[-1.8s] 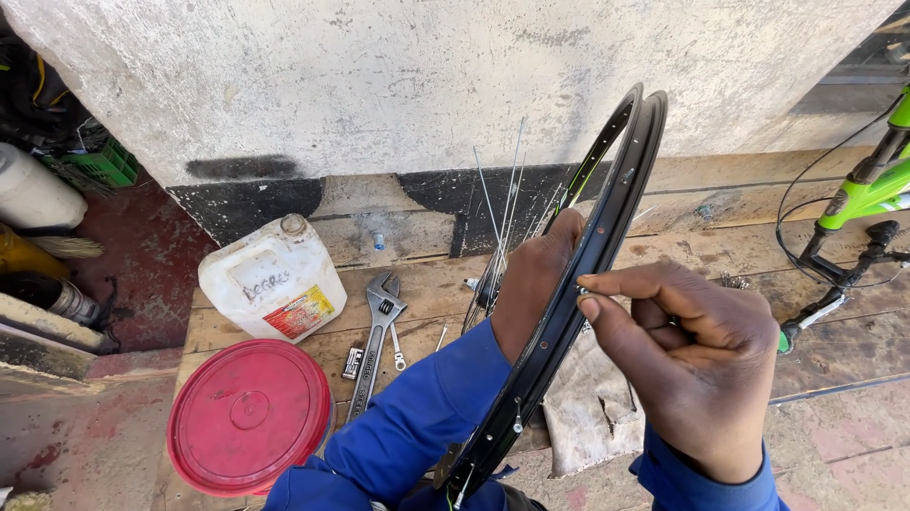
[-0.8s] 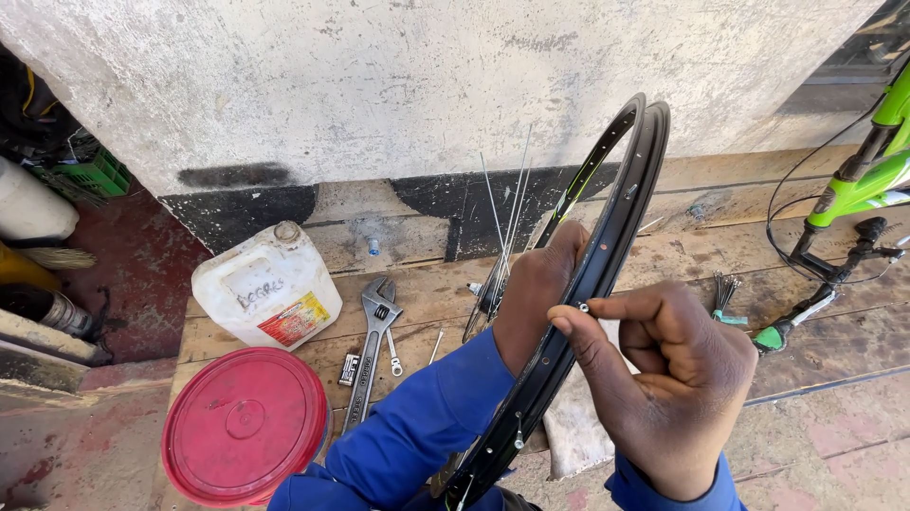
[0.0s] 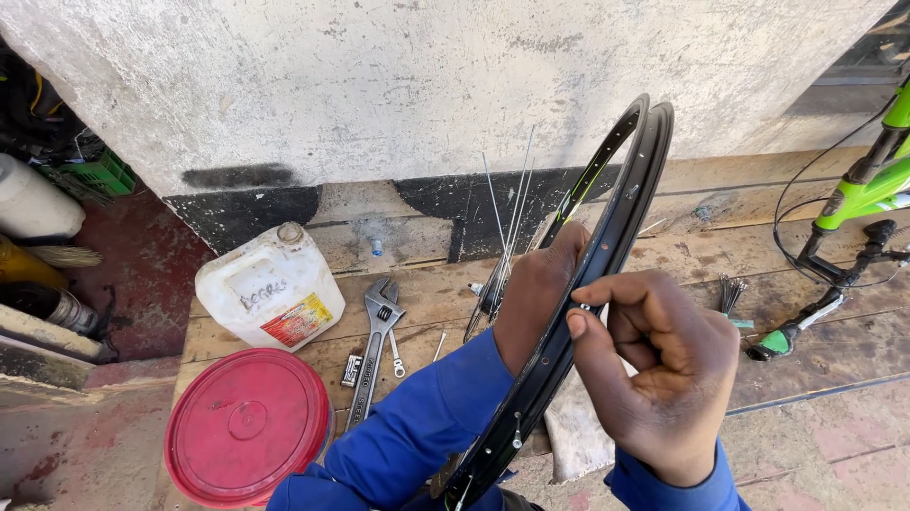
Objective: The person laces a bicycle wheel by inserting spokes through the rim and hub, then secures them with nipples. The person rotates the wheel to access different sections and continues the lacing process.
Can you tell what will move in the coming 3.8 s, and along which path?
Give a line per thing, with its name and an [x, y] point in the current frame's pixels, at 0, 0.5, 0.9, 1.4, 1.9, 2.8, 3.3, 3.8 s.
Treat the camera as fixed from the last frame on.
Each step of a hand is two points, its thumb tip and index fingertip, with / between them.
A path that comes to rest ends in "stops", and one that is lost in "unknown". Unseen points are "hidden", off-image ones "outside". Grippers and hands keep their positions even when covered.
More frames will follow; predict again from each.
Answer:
black bicycle wheel with hub and spokes: [557, 312] [550, 309] [545, 304] [539, 305] [524, 302] [504, 297] [505, 293] [504, 286]
small silver spoke nipple: [584, 307] [570, 305] [558, 303] [548, 305] [531, 298] [511, 298] [514, 294] [512, 285]
left hand: [587, 262]/[574, 259] [609, 278]/[566, 274] [585, 262]/[560, 274] [559, 270]/[567, 264] [534, 260]/[560, 245] [520, 266]/[530, 257] [514, 271]/[529, 254] [512, 262]/[535, 241]
right hand: [577, 309]/[583, 311] [627, 284]/[627, 260] [594, 333]/[592, 316] [603, 321]/[589, 318] [625, 306]/[620, 294] [560, 158]/[557, 148] [560, 159]/[558, 172] [568, 139]/[562, 143]

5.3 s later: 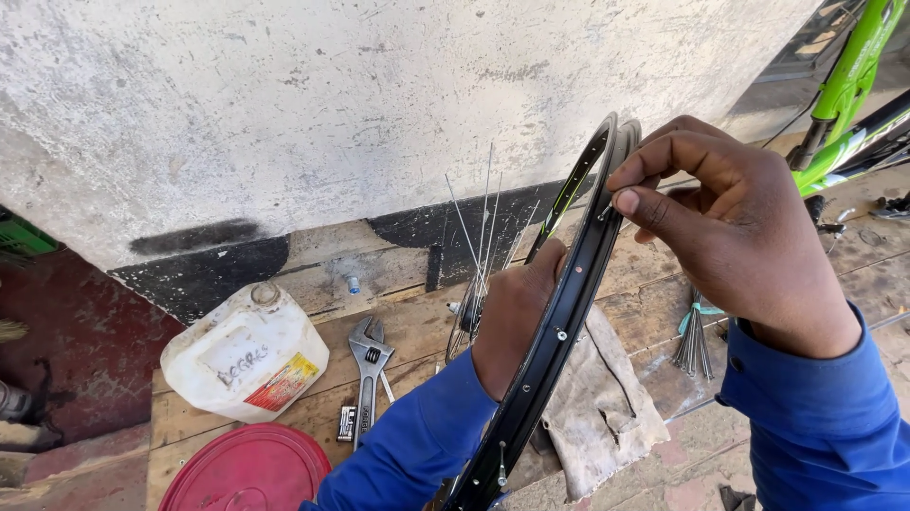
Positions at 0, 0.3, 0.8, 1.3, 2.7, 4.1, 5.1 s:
small silver spoke nipple: [562, 335] [560, 337] [561, 347] [563, 349] [562, 358] [536, 339] hidden
small silver spoke nipple: [611, 200] [611, 201] [618, 215] [618, 215] [620, 222] [599, 204] [603, 218]
left hand: [571, 270]/[560, 280] [572, 272]/[560, 281] [575, 271]/[563, 289] [577, 284]/[567, 291] [580, 279]/[569, 296] [552, 294]/[568, 282] [553, 280]/[542, 293]
right hand: [614, 191]/[612, 190] [614, 189]/[616, 191] [620, 205]/[612, 202] [606, 211]/[631, 217] [623, 212]/[636, 216] [607, 192]/[603, 194] [534, 323]/[568, 335]

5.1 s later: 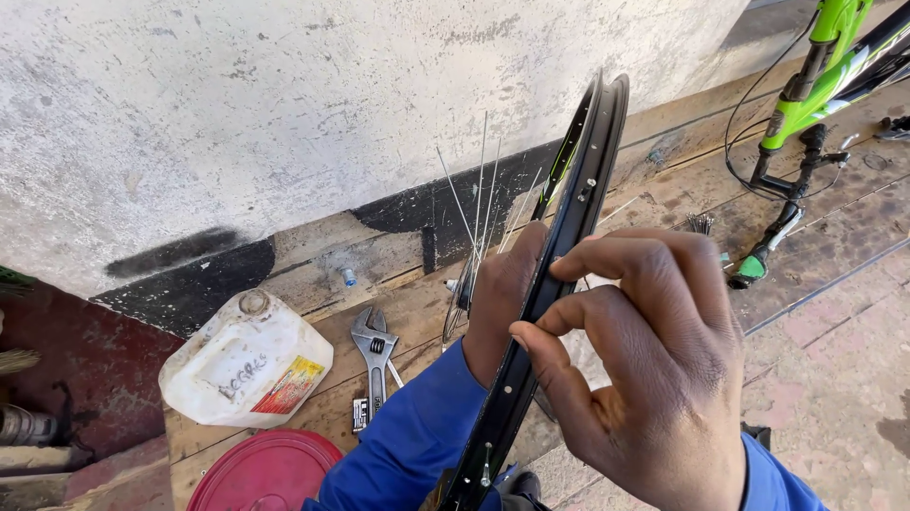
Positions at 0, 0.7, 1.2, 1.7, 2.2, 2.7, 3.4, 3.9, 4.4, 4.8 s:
black bicycle wheel with hub and spokes: [530, 295] [460, 273] [477, 279] [485, 256] [494, 243] [542, 227] [524, 224] [543, 232] [548, 247] [535, 231]
left hand: [544, 256]/[534, 271] [507, 259]/[544, 245] [524, 268]/[561, 259] [515, 209]/[556, 218] [558, 213]/[577, 225] [616, 219]/[618, 218] [595, 222]/[583, 171] [553, 215]/[559, 198] [405, 305]/[420, 280] [304, 342]/[321, 329]
right hand: [517, 321]/[556, 329] [507, 322]/[525, 299] [506, 343]/[537, 295] [478, 327]/[520, 268] [566, 273]/[558, 259] [597, 227]/[582, 235] [565, 260]/[530, 235] [542, 264]/[531, 242] [541, 255]/[533, 216] [543, 243]/[537, 245]

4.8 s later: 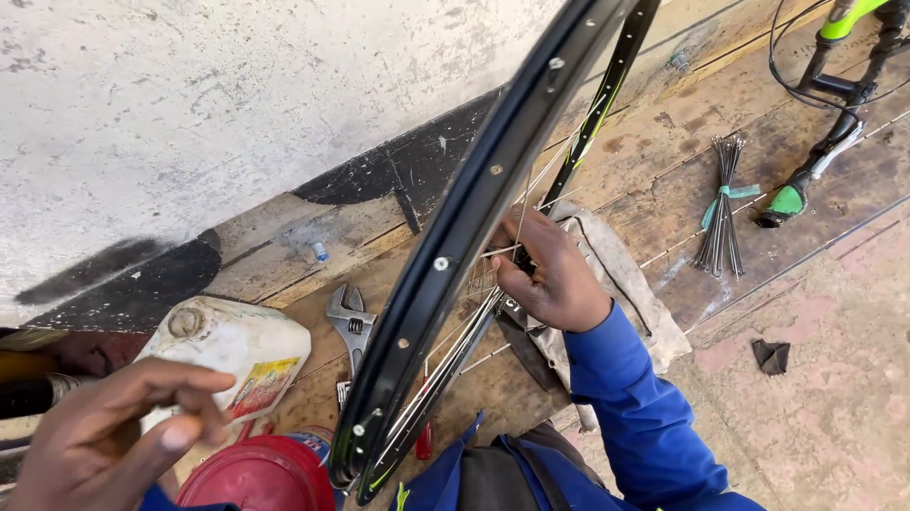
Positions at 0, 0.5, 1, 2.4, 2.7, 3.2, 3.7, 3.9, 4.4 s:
black bicycle wheel with hub and spokes: [486, 234] [471, 250] [418, 241] [450, 242] [445, 242] [446, 243] [442, 248] [432, 255] [433, 258]
thin silver spoke: hidden hidden [503, 191] [579, 162] [551, 137] [522, 131] [524, 148] [507, 145] [501, 133]
left hand: [199, 416]/[227, 386] [484, 272]/[498, 235] [451, 239]/[476, 240] [497, 277]/[495, 260] [496, 263]/[502, 271] [487, 242]/[498, 254] [484, 267]/[499, 267] [476, 271]/[500, 272] [487, 267]/[497, 277]
right hand: [496, 253]/[492, 249] [483, 286]/[482, 241] [504, 274]/[503, 261] [490, 254]/[469, 224] [555, 206]/[580, 182] [486, 275]/[481, 282] [481, 285]/[482, 291] [481, 278]/[489, 285] [485, 255]/[497, 253]

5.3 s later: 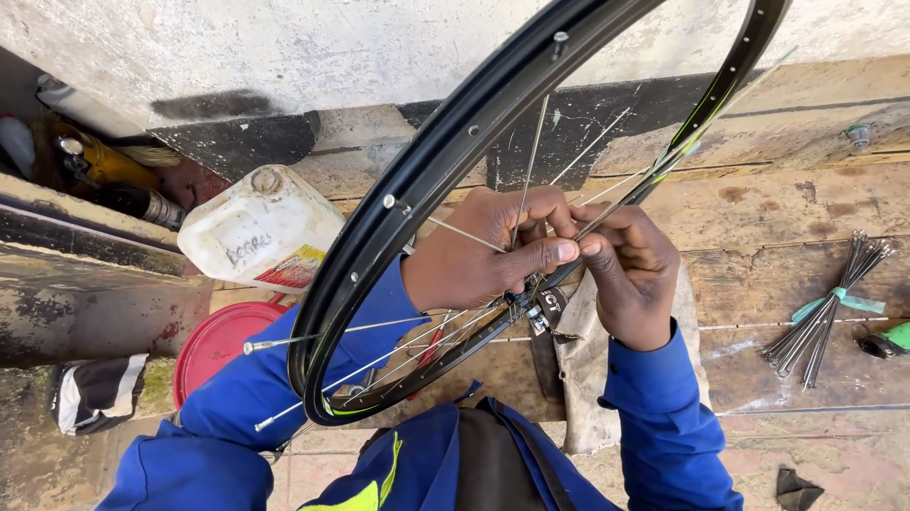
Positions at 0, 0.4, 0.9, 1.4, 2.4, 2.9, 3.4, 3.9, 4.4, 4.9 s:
black bicycle wheel with hub and spokes: [526, 213] [536, 209] [516, 208] [563, 210] [551, 238] [545, 239] [534, 239] [519, 238] [508, 242] [509, 248]
thin silver spoke: [675, 153] [698, 159] [676, 171] [688, 157] [714, 125] [712, 122] hidden hidden hidden hidden
left hand: [570, 248]/[570, 248] [582, 252]/[578, 252] [450, 279]/[532, 141] [423, 323]/[499, 205] [416, 197]/[578, 120] [424, 221]/[550, 125] [417, 205]/[557, 119] [390, 214]/[525, 147] [386, 217]/[531, 173] [374, 229]/[524, 196]
right hand: [588, 237]/[580, 212] [601, 233]/[587, 232] [640, 212]/[607, 231] [622, 182]/[614, 199] [589, 226]/[592, 245] [575, 227]/[578, 244] [557, 239]/[576, 270] [547, 229]/[535, 228] [537, 229]/[521, 248] [534, 232]/[528, 258]

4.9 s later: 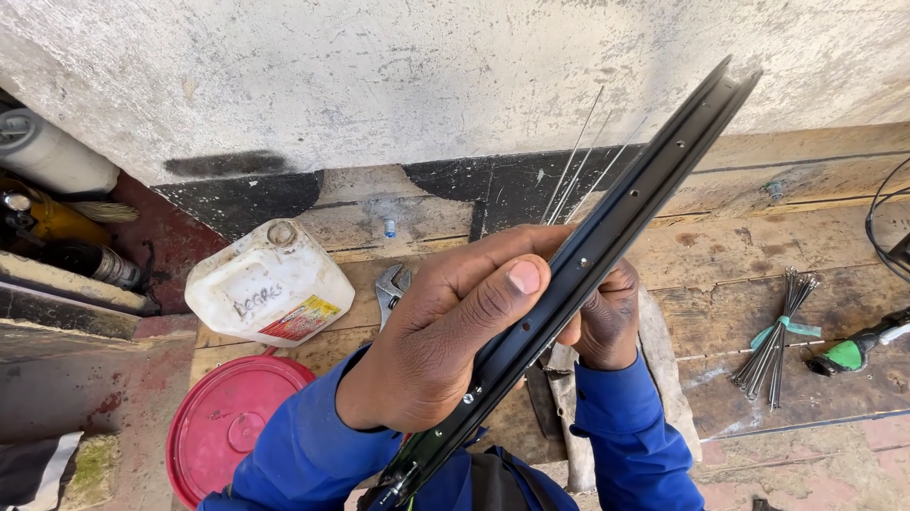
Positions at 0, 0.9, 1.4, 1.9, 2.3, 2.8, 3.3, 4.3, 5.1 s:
black bicycle wheel with hub and spokes: [569, 284] [569, 277] [573, 287] [567, 285] [558, 282] [532, 260] [529, 264] [493, 280] [463, 294]
left hand: [533, 264]/[609, 240] [519, 264]/[592, 254] [519, 282]/[592, 272] [514, 280]/[581, 275] [496, 286]/[567, 269] [480, 249]/[529, 233] [583, 252]/[580, 184] [556, 250]/[553, 276] [454, 271]/[455, 287]
right hand: [568, 272]/[558, 296] [602, 263]/[565, 268] [590, 270]/[569, 289] [582, 266]/[558, 271] [582, 252]/[564, 277] [562, 227]/[549, 244] [576, 240]/[556, 247] [573, 312]/[590, 304] [612, 336]/[621, 329]

